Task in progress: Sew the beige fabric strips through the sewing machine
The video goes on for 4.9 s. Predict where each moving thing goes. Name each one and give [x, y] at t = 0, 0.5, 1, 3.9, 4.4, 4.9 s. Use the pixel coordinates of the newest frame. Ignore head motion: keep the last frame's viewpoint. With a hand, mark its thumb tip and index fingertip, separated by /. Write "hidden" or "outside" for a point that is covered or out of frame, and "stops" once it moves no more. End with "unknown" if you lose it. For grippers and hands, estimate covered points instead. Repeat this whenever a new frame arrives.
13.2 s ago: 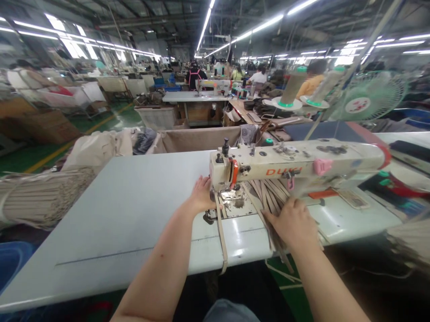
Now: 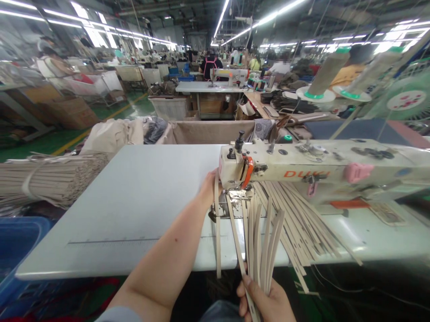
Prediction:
right hand: [241, 271]/[240, 290] [242, 264]/[239, 281] [249, 268]/[242, 281] unknown

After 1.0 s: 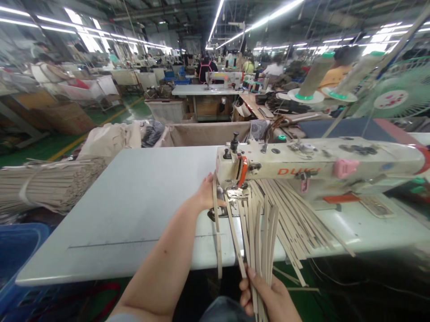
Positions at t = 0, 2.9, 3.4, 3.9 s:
left hand: [225, 205]/[223, 177] [225, 184]/[228, 175] [222, 182]/[227, 179] unknown

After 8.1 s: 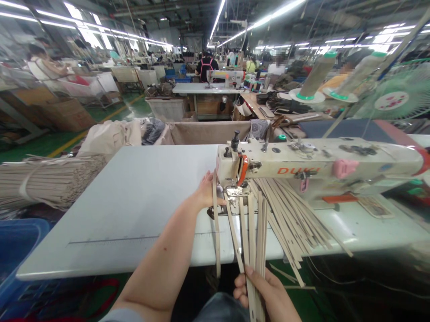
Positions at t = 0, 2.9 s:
bunch of beige fabric strips: [254, 250] [251, 242]
left hand: [225, 204]/[222, 173] [221, 182]/[225, 180]
right hand: [244, 260]/[241, 271] [237, 257]/[239, 258]

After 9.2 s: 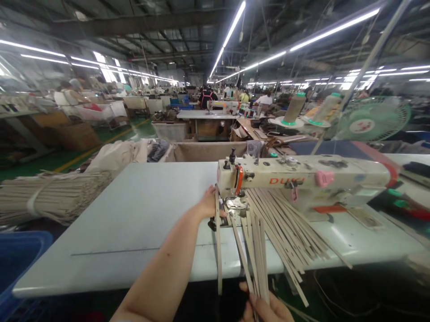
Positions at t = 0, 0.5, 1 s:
left hand: [224, 216]/[226, 192] [222, 208]/[223, 193] [220, 204]/[221, 191]

